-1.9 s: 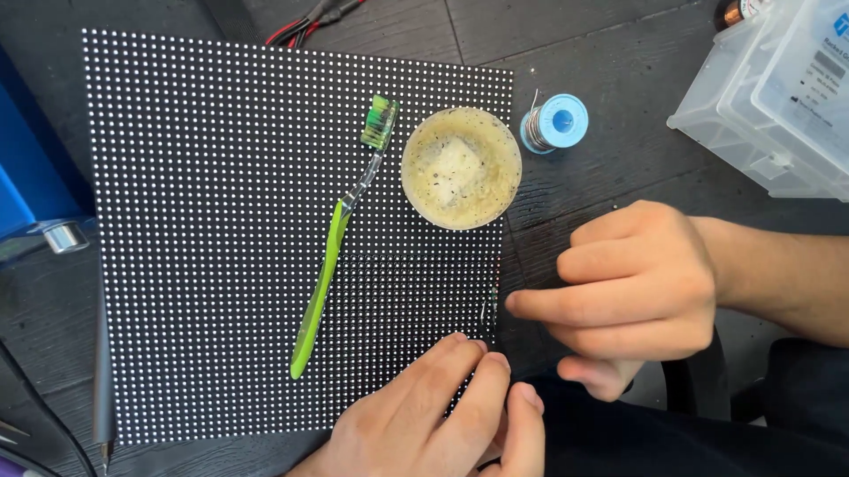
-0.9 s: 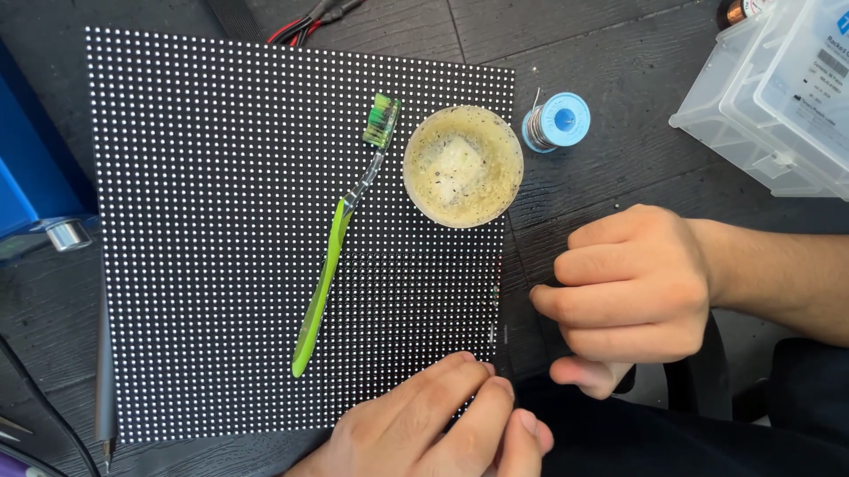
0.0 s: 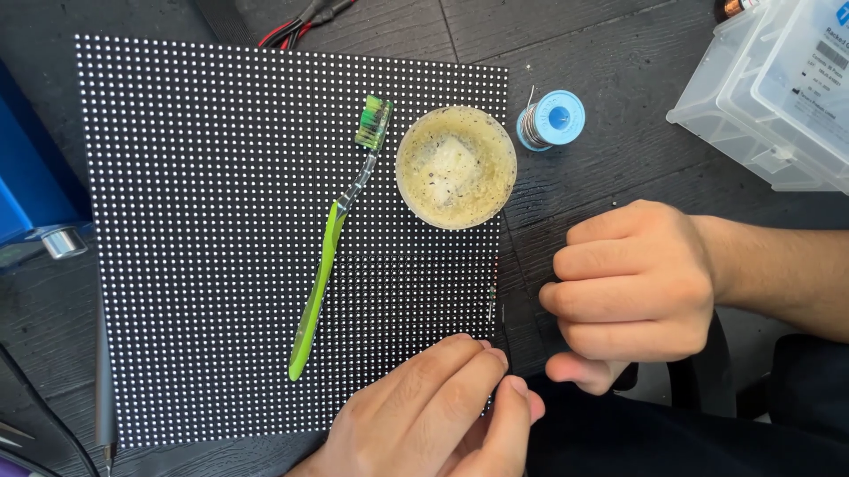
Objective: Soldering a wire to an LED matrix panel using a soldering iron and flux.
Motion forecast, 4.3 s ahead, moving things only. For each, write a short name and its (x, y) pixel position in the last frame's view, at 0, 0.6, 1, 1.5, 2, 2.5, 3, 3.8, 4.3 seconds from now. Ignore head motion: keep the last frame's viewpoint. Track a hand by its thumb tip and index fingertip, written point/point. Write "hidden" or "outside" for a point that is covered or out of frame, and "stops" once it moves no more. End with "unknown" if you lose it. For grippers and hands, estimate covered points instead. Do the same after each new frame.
left hand: (536, 393)/(512, 389) (534, 385)/(514, 388) (531, 390)/(512, 384) (530, 382)/(515, 372) (525, 371)/(512, 367) (529, 384)/(513, 374) (534, 376)/(514, 370) (537, 379)/(512, 373) (540, 381)/(512, 374)

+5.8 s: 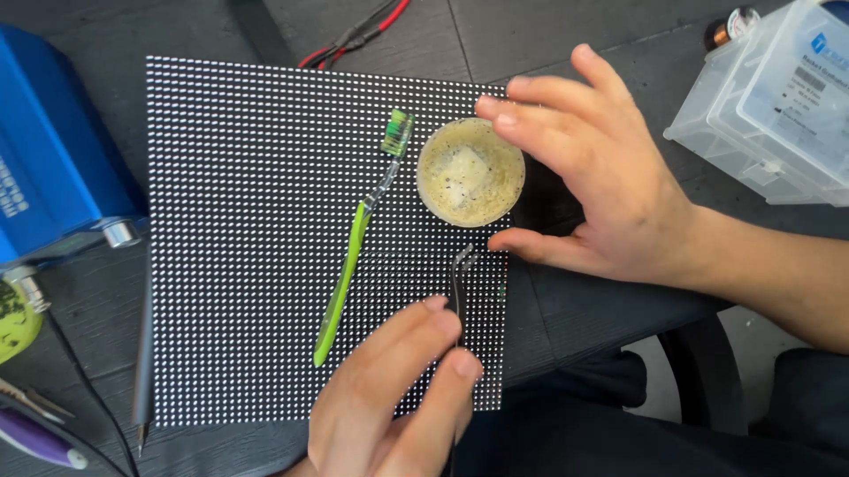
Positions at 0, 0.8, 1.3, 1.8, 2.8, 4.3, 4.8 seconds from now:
round tub of yellow flux: (470, 174) (475, 187) (473, 194) (474, 206) (472, 183) (457, 160) (457, 160)
black tweezers: (458, 298) (436, 284) (426, 323) (398, 335) (355, 358) (249, 277) (249, 277)
left hand: (465, 360)/(462, 352) (432, 370)/(449, 348) (434, 368)/(402, 364) (417, 352)/(380, 368) (382, 366)/(349, 372) outside unknown
right hand: (487, 244)/(503, 124) (484, 243)/(499, 134) (488, 248)/(497, 148) (495, 254)/(508, 176) (494, 241)/(507, 156) (574, 409)/(559, 351) (600, 441)/(569, 372)

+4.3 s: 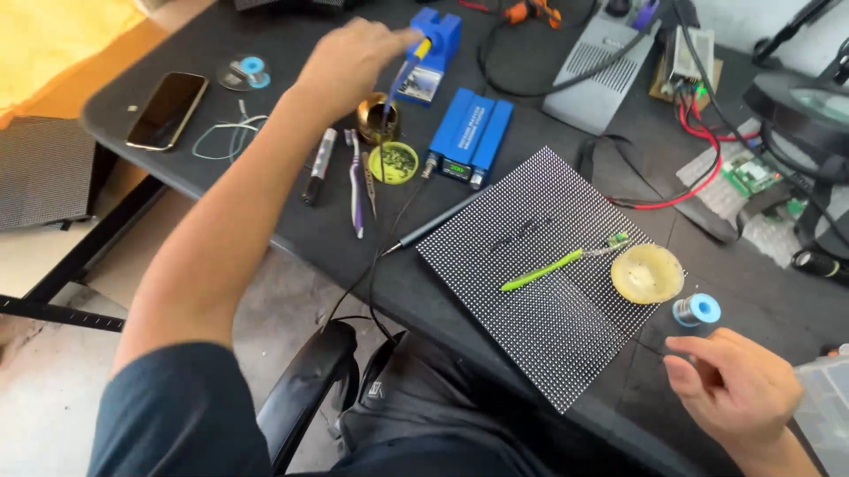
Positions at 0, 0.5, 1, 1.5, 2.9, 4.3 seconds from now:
blue spool of solder wire: (696, 310) (696, 310) (696, 310) (696, 310) (722, 299) (653, 348)
blue and yellow soldering iron: (415, 56) (362, 56) (344, 107) (361, 107) (611, 271) (625, 286)
left hand: (365, 83)/(416, 36) (367, 56)/(377, 46) (349, 109)/(362, 105) (367, 108)/(373, 117) (621, 298)/(629, 292) (636, 314)/(645, 304)
right hand: (676, 361)/(677, 346) (686, 373)/(682, 349) (693, 369)/(680, 346) (686, 368)/(673, 346) (711, 309)/(726, 286) (659, 340)/(637, 330)

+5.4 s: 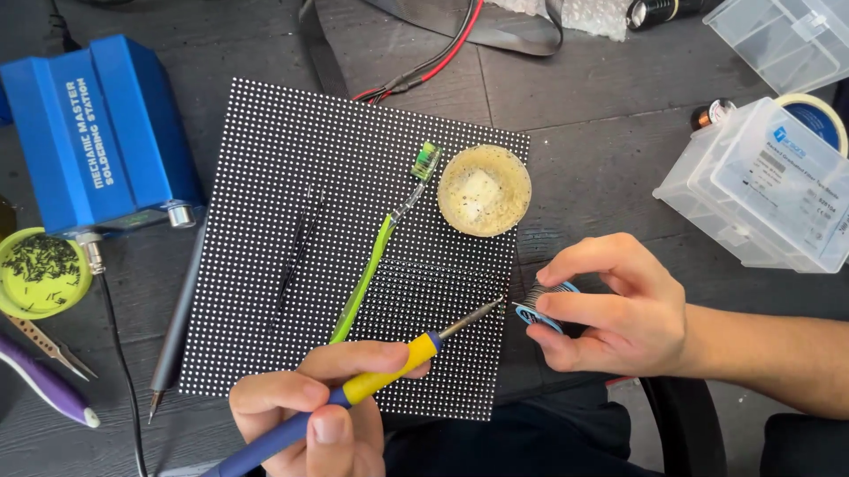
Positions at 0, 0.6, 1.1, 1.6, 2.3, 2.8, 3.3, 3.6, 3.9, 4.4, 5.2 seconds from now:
left hand: (322, 407)/(318, 398) (321, 400)/(321, 386) (327, 397)/(326, 383) (336, 392)/(334, 382) (335, 394)/(329, 388) stops

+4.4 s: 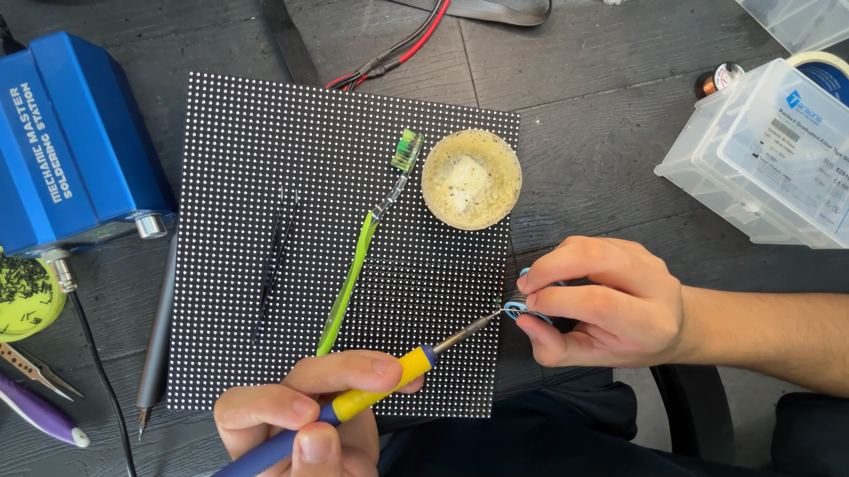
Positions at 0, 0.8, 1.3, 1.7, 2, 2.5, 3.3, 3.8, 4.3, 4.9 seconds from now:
blue spool of solder wire: (532, 303) (531, 302) (529, 298) (528, 298) (528, 299) (528, 298) (527, 298) (527, 299) (528, 297) (564, 224)
blue and yellow soldering iron: (366, 392) (367, 393) (365, 396) (364, 397) (367, 397) (366, 397) (368, 396) (368, 396) (367, 397) (391, 424)
left hand: (311, 421)/(304, 418) (311, 421)/(304, 418) (310, 424)/(304, 418) (309, 425)/(304, 419) (313, 428)/(307, 421) (311, 427)/(305, 420) (314, 420)/(307, 417) (313, 428)/(307, 421) (313, 426)/(308, 420) outside/(325, 470)
right hand: (520, 316)/(534, 305) (522, 316)/(538, 302) (524, 314)/(539, 299) (525, 315)/(537, 300) (524, 316)/(535, 302) (526, 315)/(537, 302) (523, 312)/(535, 302) (525, 313)/(535, 302) (525, 311)/(541, 300) (576, 207)/(587, 213)

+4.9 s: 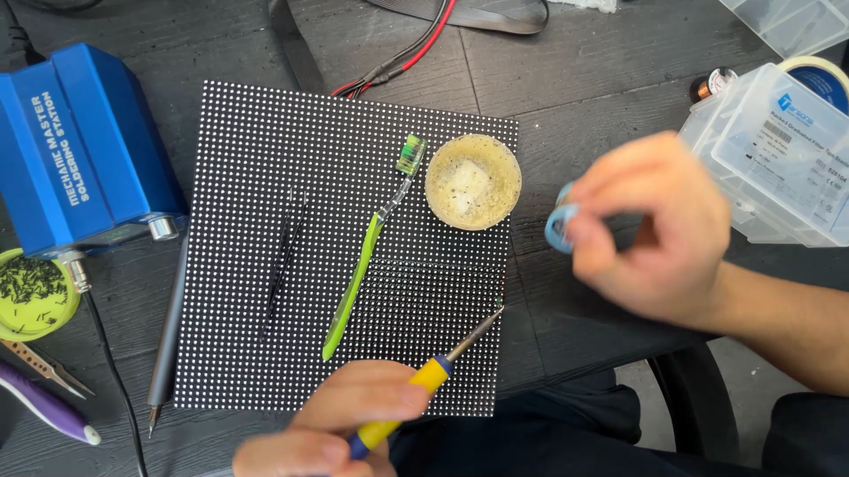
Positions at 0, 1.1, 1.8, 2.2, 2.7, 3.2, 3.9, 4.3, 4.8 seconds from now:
blue spool of solder wire: (564, 223) hidden hidden (548, 145) stops
blue and yellow soldering iron: (398, 409) outside outside (394, 464) (467, 395) (468, 381) (484, 378) (481, 372) (483, 371)
black tweezers: (283, 264) (283, 264) (394, 176) (627, 249) (656, 309) (624, 329) stops
left hand: (376, 467)/(336, 452) outside outside outside (471, 386)/(483, 391) (474, 384)/(484, 384) (498, 392)/(499, 377) stops
right hand: (574, 203)/(585, 208) (284, 360)/(227, 350) (259, 336)/(264, 290) (621, 324)/(611, 297) (575, 303)/(567, 296) (536, 319)/(520, 297) stops

